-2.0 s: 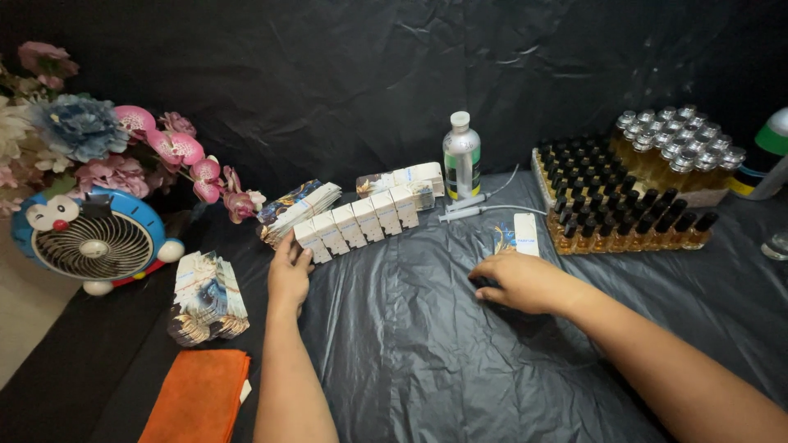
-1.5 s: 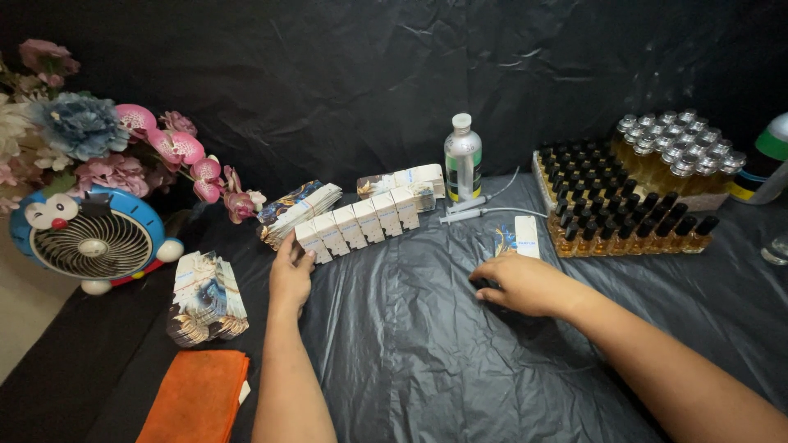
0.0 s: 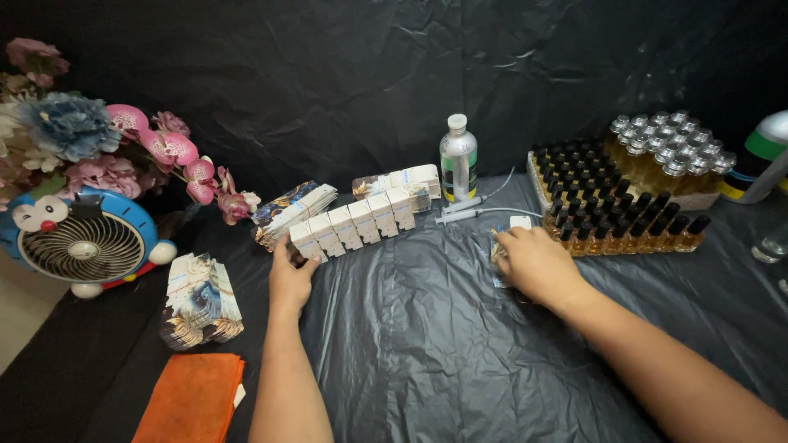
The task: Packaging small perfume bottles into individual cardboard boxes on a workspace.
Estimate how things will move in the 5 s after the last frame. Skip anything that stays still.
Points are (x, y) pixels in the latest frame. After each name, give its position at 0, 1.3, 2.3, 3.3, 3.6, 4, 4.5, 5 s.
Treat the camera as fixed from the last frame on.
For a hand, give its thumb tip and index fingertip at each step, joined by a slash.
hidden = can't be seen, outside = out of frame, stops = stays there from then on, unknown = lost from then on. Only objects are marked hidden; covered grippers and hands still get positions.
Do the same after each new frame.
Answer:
printed cardboard perfume box: (508, 244) hidden (476, 248) (489, 245) (491, 248) (493, 255) (483, 249) (485, 255)
left hand: (318, 259)/(289, 235) (467, 258)/(465, 259) (492, 265)/(457, 221) (480, 282)/(471, 222) (486, 284)/(478, 224) (492, 289)/(485, 228) (483, 274)/(475, 223) (488, 264)/(467, 234)
right hand: (496, 260)/(499, 243) (511, 243)/(515, 240) (493, 223)/(495, 211) (491, 246)/(498, 222) (495, 246)/(501, 232) (498, 255)/(489, 238) (492, 229)/(484, 217) (471, 248)/(482, 233)

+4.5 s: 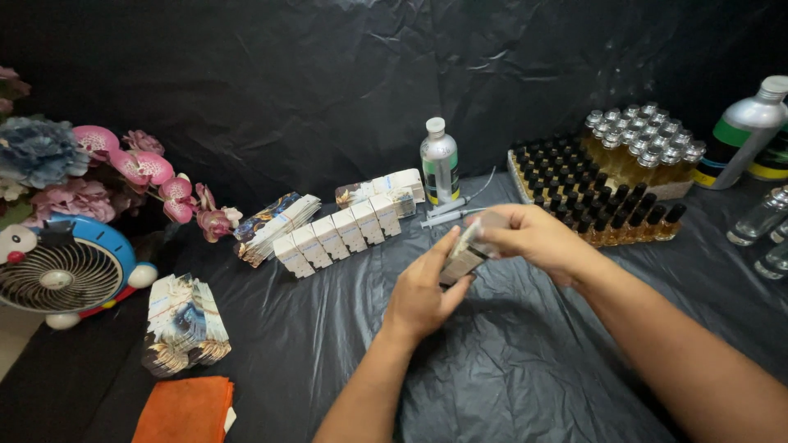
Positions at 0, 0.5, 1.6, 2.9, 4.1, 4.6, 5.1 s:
printed cardboard perfume box: (467, 253) (469, 259) (456, 238) (473, 234) (452, 253) (456, 266) (457, 272)
left hand: (469, 278)/(458, 227) (474, 267)/(452, 238) (462, 257)/(454, 244) (462, 262)/(444, 241) (438, 249)/(423, 215) (449, 261)/(441, 232) (457, 264)/(449, 237)
right hand: (476, 233)/(466, 221) (456, 253)/(466, 237) (461, 234)/(456, 208) (467, 218)/(487, 195) (453, 260)/(449, 199) (462, 251)/(450, 215) (460, 238)/(455, 218)

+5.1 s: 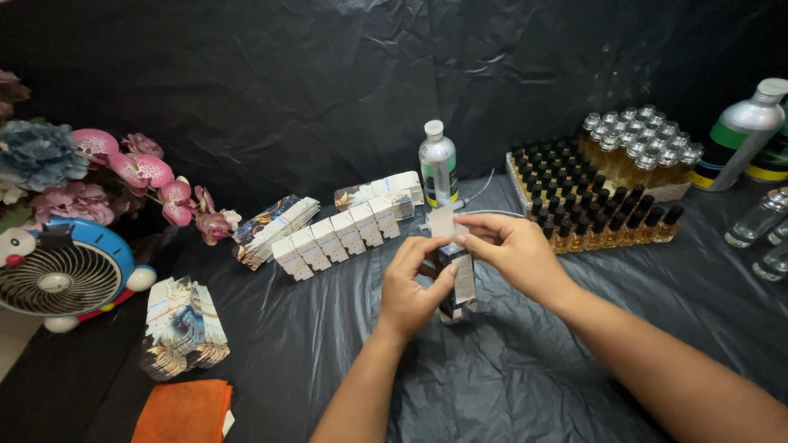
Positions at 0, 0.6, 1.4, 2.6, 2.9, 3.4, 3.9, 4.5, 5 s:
printed cardboard perfume box: (456, 273) (457, 270) (471, 296) (472, 292) (469, 289) (466, 289) (462, 293) (457, 300) (461, 290)
left hand: (455, 265)/(447, 237) (447, 263)/(436, 237) (460, 270)/(462, 254) (466, 272)/(464, 251) (455, 268)/(435, 245) (452, 265)/(436, 246) (451, 267)/(435, 246) (449, 270)/(439, 249) (448, 263)/(443, 239)
right hand: (458, 239)/(453, 219) (456, 243)/(446, 236) (470, 234)/(460, 221) (475, 225)/(465, 223) (468, 232)/(453, 230) (458, 250)/(446, 238) (459, 241)/(447, 235) (459, 251)/(447, 245) (457, 250)/(448, 240)

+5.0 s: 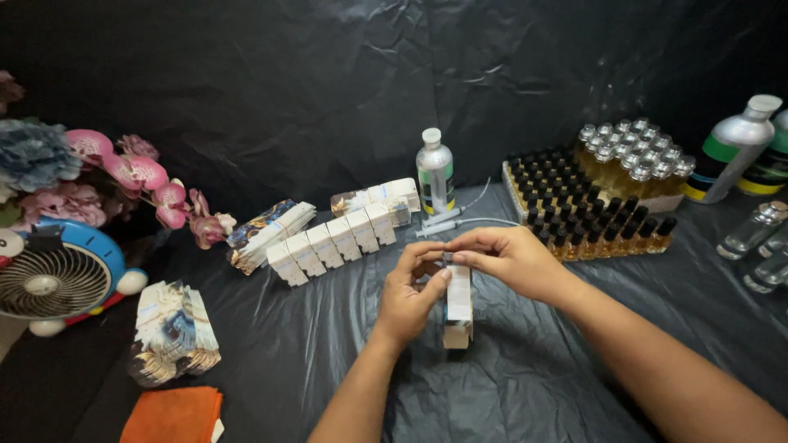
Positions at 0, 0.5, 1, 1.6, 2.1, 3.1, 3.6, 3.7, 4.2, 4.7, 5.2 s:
printed cardboard perfume box: (458, 298) (460, 298) (457, 298) (440, 252) (456, 267) (444, 260) (442, 260) (445, 260) (452, 266) (461, 276) (458, 277)
small amber perfume bottle with black cap: (659, 236) (659, 236) (659, 236) (659, 236) (659, 236) (659, 234) (658, 167) (613, 169) (481, 221) (461, 249) (458, 257)
left hand: (445, 270)/(441, 246) (451, 274)/(449, 250) (449, 273)/(441, 250) (418, 255)/(404, 227) (462, 296)/(451, 265) (455, 283)/(438, 256) (452, 279)/(440, 259) (451, 277)/(441, 257) (457, 280)/(444, 256) (464, 292)/(455, 265) (466, 286)/(454, 260)
right hand: (455, 258)/(446, 247) (456, 257)/(450, 250) (455, 261)/(447, 249) (458, 265)/(451, 208) (498, 232)/(491, 182) (673, 235)/(663, 218) (673, 162)/(674, 143) (632, 167)/(630, 142) (493, 221)/(486, 189) (470, 239)/(462, 217) (459, 259)/(448, 238)

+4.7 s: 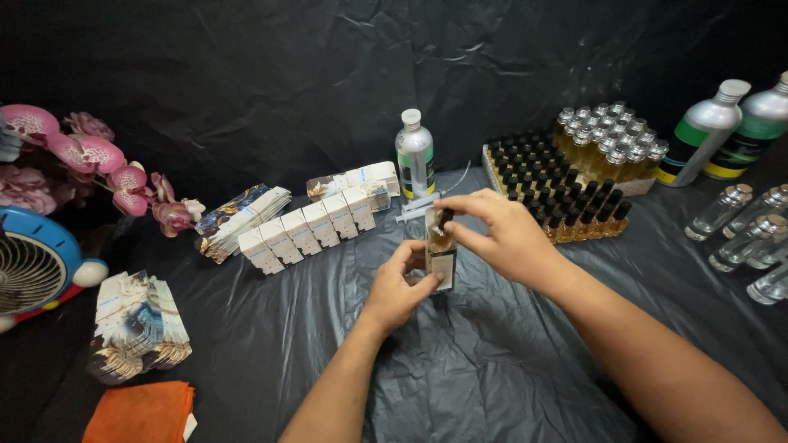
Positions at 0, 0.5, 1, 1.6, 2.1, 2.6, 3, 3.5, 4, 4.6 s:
printed cardboard perfume box: (440, 261) (436, 262) (424, 249) (432, 258) (450, 271) (452, 271) (447, 265) (442, 265) (427, 249) (434, 244)
left hand: (443, 276)/(434, 250) (445, 271)/(433, 245) (430, 254)/(400, 210) (436, 261)/(426, 228) (455, 277)/(449, 241) (460, 276)/(452, 241) (452, 270)/(428, 235) (443, 266)/(417, 236) (435, 255)/(402, 230) (419, 248)/(413, 244)
right hand: (449, 222)/(441, 200) (437, 243)/(427, 222) (434, 241)/(431, 185) (437, 238)/(436, 197) (445, 222)/(433, 208) (439, 225)/(433, 207) (448, 220)/(431, 211) (445, 228)/(426, 222) (431, 242)/(420, 225) (444, 229)/(429, 202)

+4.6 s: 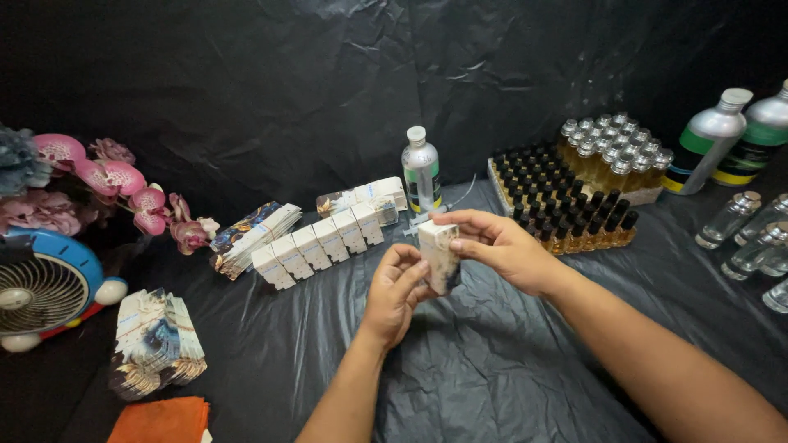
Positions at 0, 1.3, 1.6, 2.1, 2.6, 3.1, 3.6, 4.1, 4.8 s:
printed cardboard perfume box: (440, 256) (241, 276) (247, 276) stops
left hand: (426, 261)/(420, 256) (246, 285)/(218, 262) (253, 285)/(229, 262) (252, 288)/(225, 260) (251, 290)/(227, 268) (146, 311)/(87, 320) (185, 347)/(119, 348) (197, 344)/(140, 332) (183, 348)/(120, 349)
right hand: (449, 241)/(434, 216) (438, 286)/(432, 277) stops

